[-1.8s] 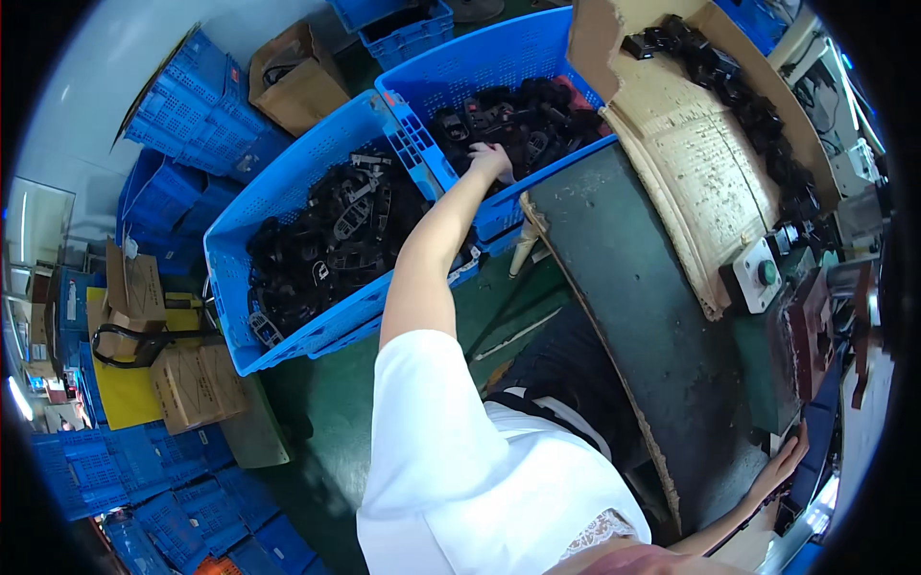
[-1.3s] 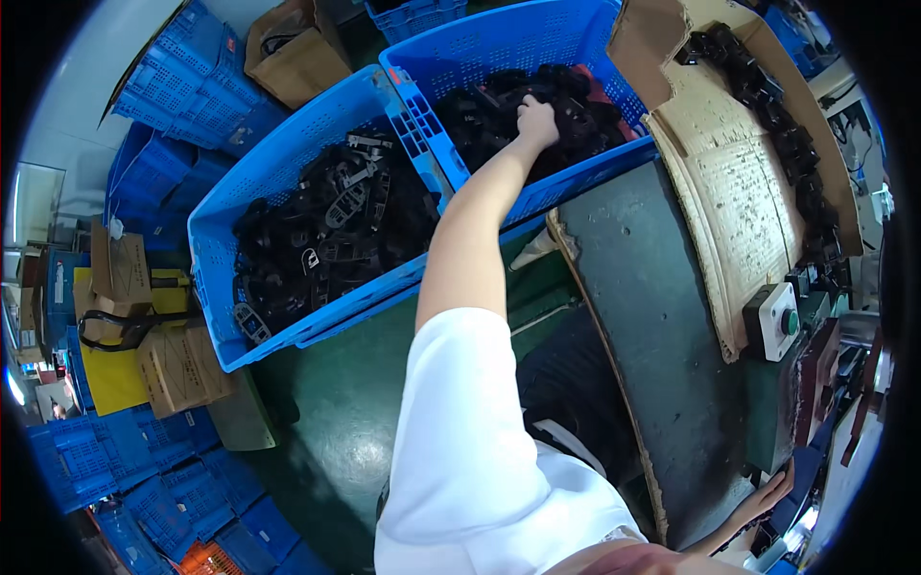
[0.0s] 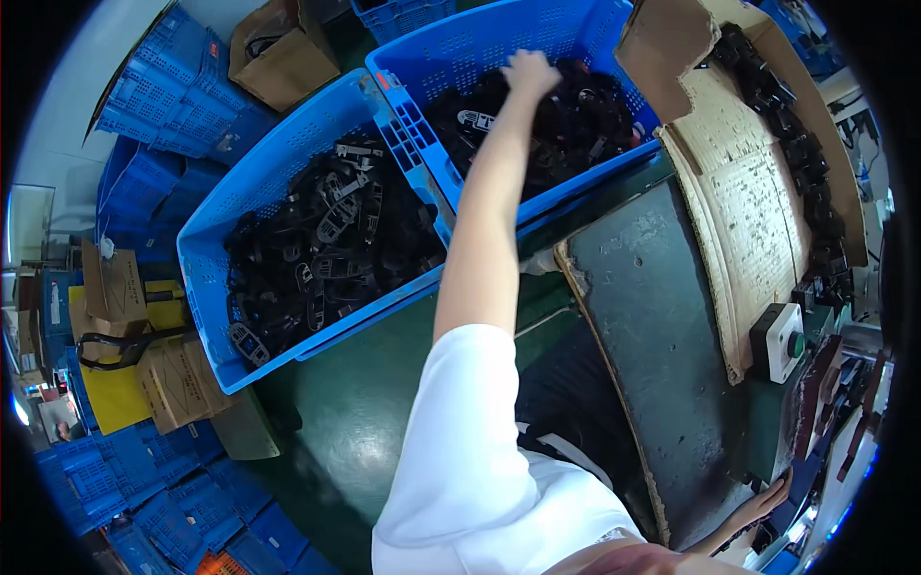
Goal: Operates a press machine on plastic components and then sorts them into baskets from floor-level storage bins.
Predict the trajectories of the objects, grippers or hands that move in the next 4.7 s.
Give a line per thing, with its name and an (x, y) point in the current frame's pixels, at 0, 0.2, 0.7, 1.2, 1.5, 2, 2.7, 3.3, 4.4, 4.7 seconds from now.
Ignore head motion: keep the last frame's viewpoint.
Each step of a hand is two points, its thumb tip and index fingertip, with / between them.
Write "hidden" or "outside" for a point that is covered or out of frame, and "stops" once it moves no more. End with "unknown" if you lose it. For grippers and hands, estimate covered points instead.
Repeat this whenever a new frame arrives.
left hand: (552, 72)/(537, 59) (493, 105)/(465, 98) (661, 71)/(662, 62) (547, 102)/(513, 96) (660, 78)/(658, 76) (550, 65)/(544, 63) (771, 275)/(777, 244) (669, 517)/(670, 519) (713, 491)/(696, 506) (685, 512)/(694, 518)
right hand: (785, 481)/(794, 466) (779, 496)/(788, 482) (779, 501)/(788, 488) (778, 500)/(789, 487) (780, 502)/(790, 490) (773, 495)/(785, 484) (756, 541)/(776, 537) outside outside outside

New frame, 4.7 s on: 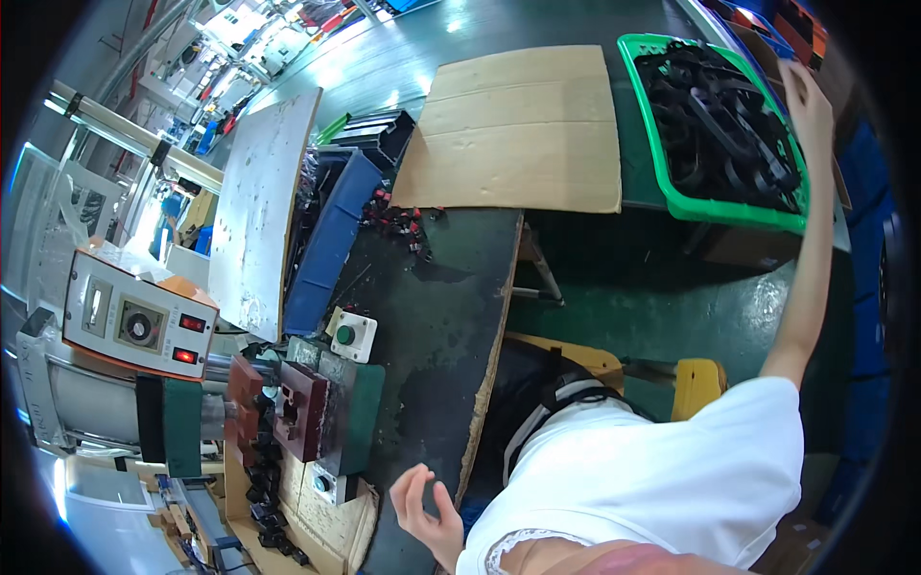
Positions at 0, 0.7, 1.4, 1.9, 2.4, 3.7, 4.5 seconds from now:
green plastic basket: (715, 132) (713, 126) (680, 119) (453, 146) (457, 179) (388, 150) (386, 133)
batch of black plastic frames: (715, 126) (715, 126) (681, 111) (457, 127) (450, 160) (395, 89) (511, 104)
left hand: (434, 483)/(427, 470) (622, 178)/(619, 193) (599, 133)/(591, 134) (344, 146)/(346, 146) (347, 242)/(360, 239) (263, 99)/(263, 112) (267, 46)/(264, 57)
right hand: (784, 71)/(783, 63) (785, 133)/(773, 116) (750, 86)/(735, 84) (549, 87)/(547, 97) (533, 110)/(537, 126) (506, 69)/(513, 73) (525, 47)/(493, 53)

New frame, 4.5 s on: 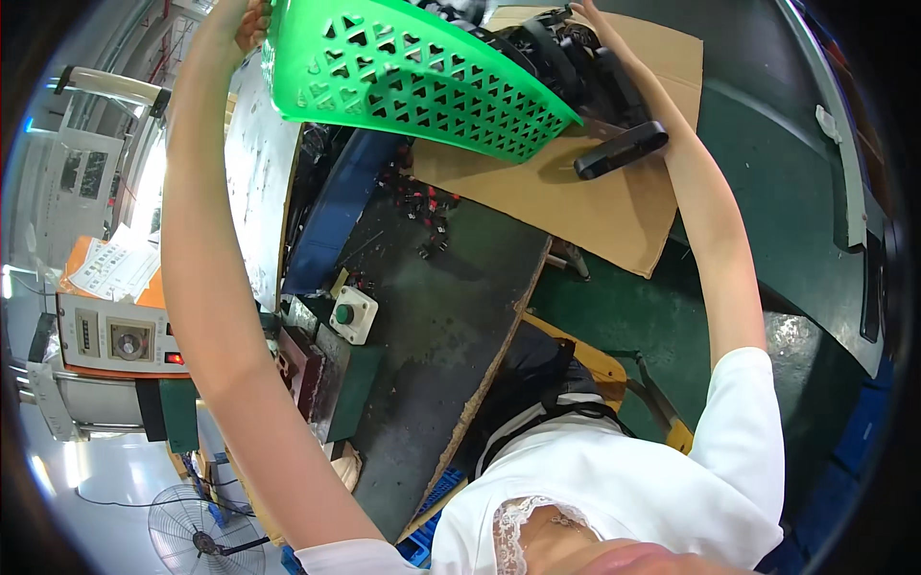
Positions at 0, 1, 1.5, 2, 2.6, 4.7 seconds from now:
green plastic basket: (410, 79) (388, 82) (351, 80) (376, 80) (370, 65) (233, 55)
batch of black plastic frames: (568, 72) (495, 37) (427, 11) (500, 27) (509, 48) (299, 89)
left hand: outside/(247, 3) outside/(262, 17) outside/(238, 47) outside/(268, 3) outside unknown
right hand: (597, 3)/(554, 2) outside (456, 35)/(467, 19) (478, 17)/(488, 17) outside (451, 39)/(430, 16)

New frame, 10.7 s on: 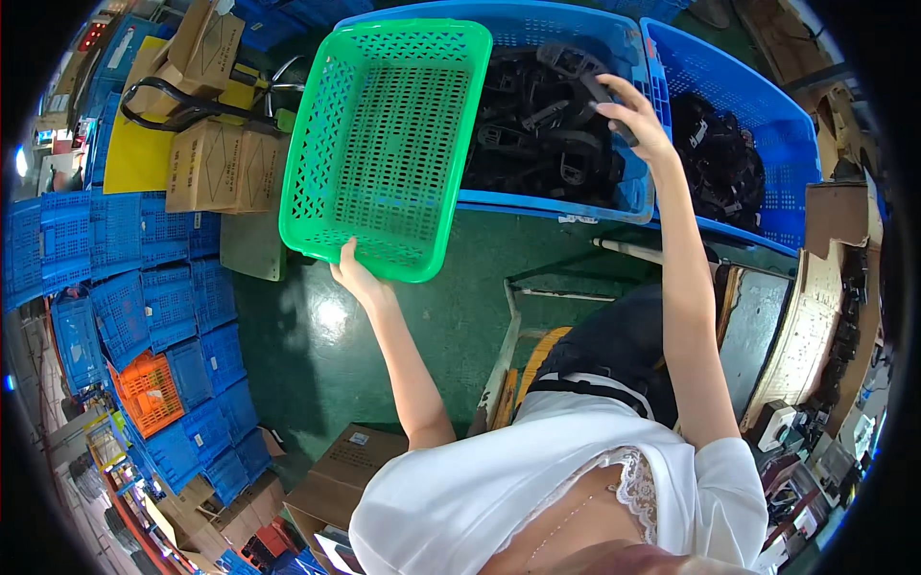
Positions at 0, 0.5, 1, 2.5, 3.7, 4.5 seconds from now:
green plastic basket: (386, 147) (393, 144) (401, 148) (402, 155) stops
pair of black oval plastic housings: (587, 83) (389, 171) (402, 197) (396, 194) (398, 217) (393, 224)
left hand: (353, 241)/(341, 231) (360, 229)/(342, 224) (364, 232)/(347, 224) (368, 231)/(356, 223) stops
right hand: (599, 109)/(594, 79) (421, 206)/(396, 175) (436, 212)/(410, 194) (427, 221)/(420, 209) (409, 214)/(399, 198) (421, 236)/(412, 212)

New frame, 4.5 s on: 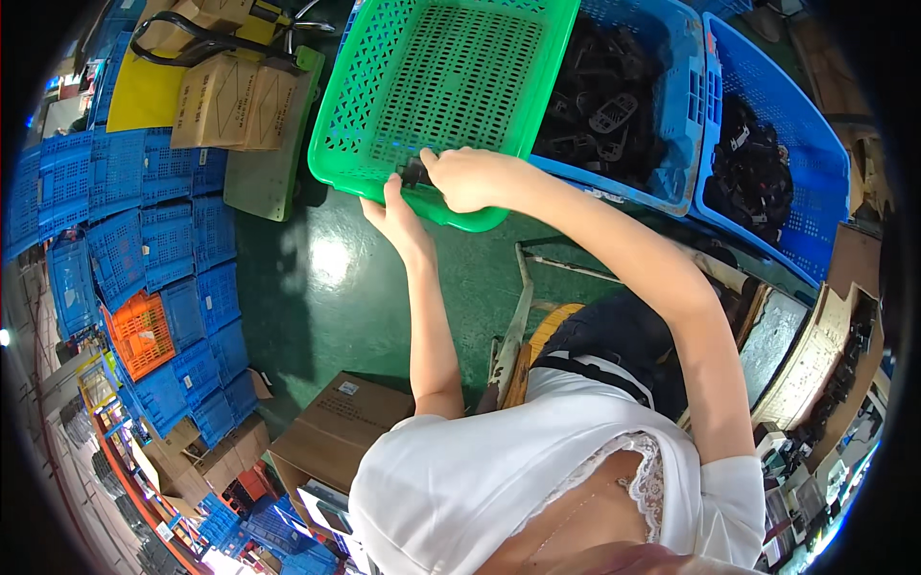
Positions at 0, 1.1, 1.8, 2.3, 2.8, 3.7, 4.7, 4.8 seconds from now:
pair of black oval plastic housings: (417, 172) (449, 177) stops
pair of black oval plastic housings: hidden hidden hidden hidden hidden (452, 76) (445, 135) (445, 135)
left hand: (393, 176)/(378, 163) (402, 184)/(379, 175) stops
right hand: (446, 189)/(438, 162) (576, 152)/(584, 100) (553, 161)/(534, 95) (536, 148)/(536, 103) (542, 150)/(544, 124) (483, 94)/(484, 70) (584, 169)/(572, 124) (584, 170)/(569, 125)

